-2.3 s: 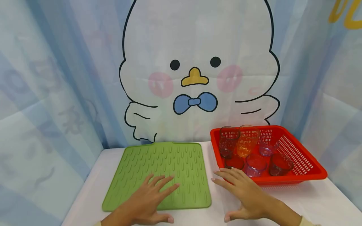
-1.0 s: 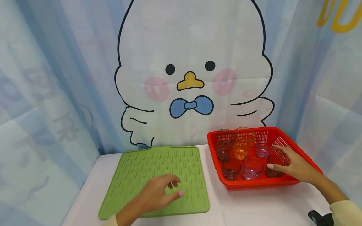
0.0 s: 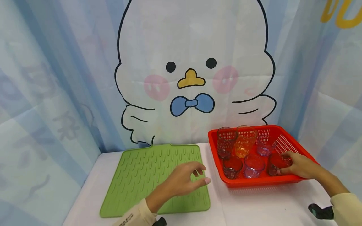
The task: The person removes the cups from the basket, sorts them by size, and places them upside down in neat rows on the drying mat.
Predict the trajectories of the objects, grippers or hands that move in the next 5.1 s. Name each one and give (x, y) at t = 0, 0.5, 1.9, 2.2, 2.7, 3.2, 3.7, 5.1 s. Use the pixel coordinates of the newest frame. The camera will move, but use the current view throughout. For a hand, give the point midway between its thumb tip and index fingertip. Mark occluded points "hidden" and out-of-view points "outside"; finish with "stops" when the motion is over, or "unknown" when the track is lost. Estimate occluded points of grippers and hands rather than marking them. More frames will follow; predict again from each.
small smoky gray cup: (278, 165) (280, 161) (239, 183) (234, 184) (226, 185) (222, 184) (214, 184) (206, 188)
left hand: (209, 175) (221, 165) (237, 184) (233, 185) (224, 185) (221, 182) (215, 179) (203, 189)
right hand: (279, 162) (278, 159) (239, 185) (234, 185) (227, 185) (216, 190) (215, 190) (214, 182)

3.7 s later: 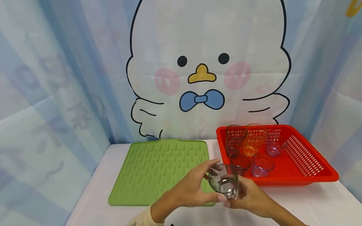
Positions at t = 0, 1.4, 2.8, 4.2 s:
small smoky gray cup: (224, 181) (216, 184) (211, 188) (167, 156)
left hand: (224, 176) (211, 185) (146, 188) (126, 191)
right hand: (223, 187) (223, 179) (215, 182) (169, 150)

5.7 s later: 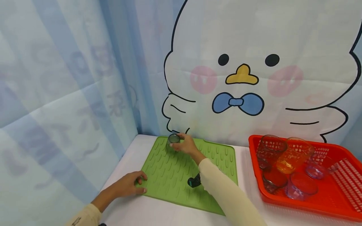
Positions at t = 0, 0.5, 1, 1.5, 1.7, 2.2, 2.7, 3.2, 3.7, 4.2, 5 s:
small clear blue cup: (300, 188) (300, 188) (300, 188) (300, 188) (300, 188) (300, 188) (300, 188) (300, 188) (300, 188) (303, 188) (308, 185)
right hand: (175, 139) (174, 140) (179, 139) (184, 141) (190, 146) (218, 160) (256, 168) (297, 170) (307, 176) (303, 182) (305, 180)

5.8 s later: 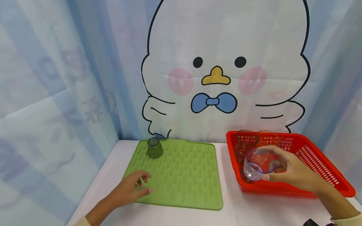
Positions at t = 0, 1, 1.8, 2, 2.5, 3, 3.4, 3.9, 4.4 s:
small clear blue cup: (260, 164) (207, 185) (203, 191) (203, 193) (202, 187) (202, 189) (200, 189) (203, 190) (204, 188)
left hand: (154, 182) (192, 186) (203, 190) (204, 192) (201, 187) (202, 188) (200, 185) (198, 186) (196, 188)
right hand: (260, 162) (209, 184) (206, 191) (206, 192) (201, 198) (195, 197) (201, 194) (209, 189) (210, 184)

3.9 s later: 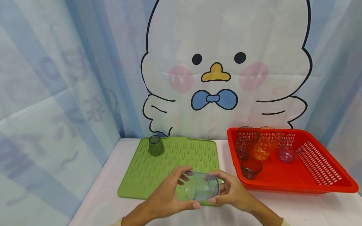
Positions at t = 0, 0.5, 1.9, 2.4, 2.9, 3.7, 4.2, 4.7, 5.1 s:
small clear blue cup: (201, 187) (202, 185) (200, 185) (198, 181) (190, 173) (177, 157) (177, 149) (175, 146) (173, 145)
left hand: (198, 183) (196, 185) (160, 191) (138, 184) (133, 188) (133, 188) unknown
right hand: (209, 186) (210, 180) (204, 178) (201, 174) (191, 167) (177, 150) (177, 142) (175, 141) (173, 140)

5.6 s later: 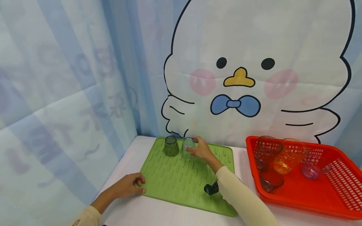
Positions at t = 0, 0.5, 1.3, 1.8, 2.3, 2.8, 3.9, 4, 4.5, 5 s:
small smoky gray cup: (271, 181) (271, 181) (271, 181) (271, 181) (271, 181) (271, 180) (281, 167) (281, 166) (248, 178) (224, 191)
right hand: (189, 142) (196, 147) (233, 169) (264, 165) (271, 165) (270, 177) (280, 165) (279, 162) (247, 176) (223, 188)

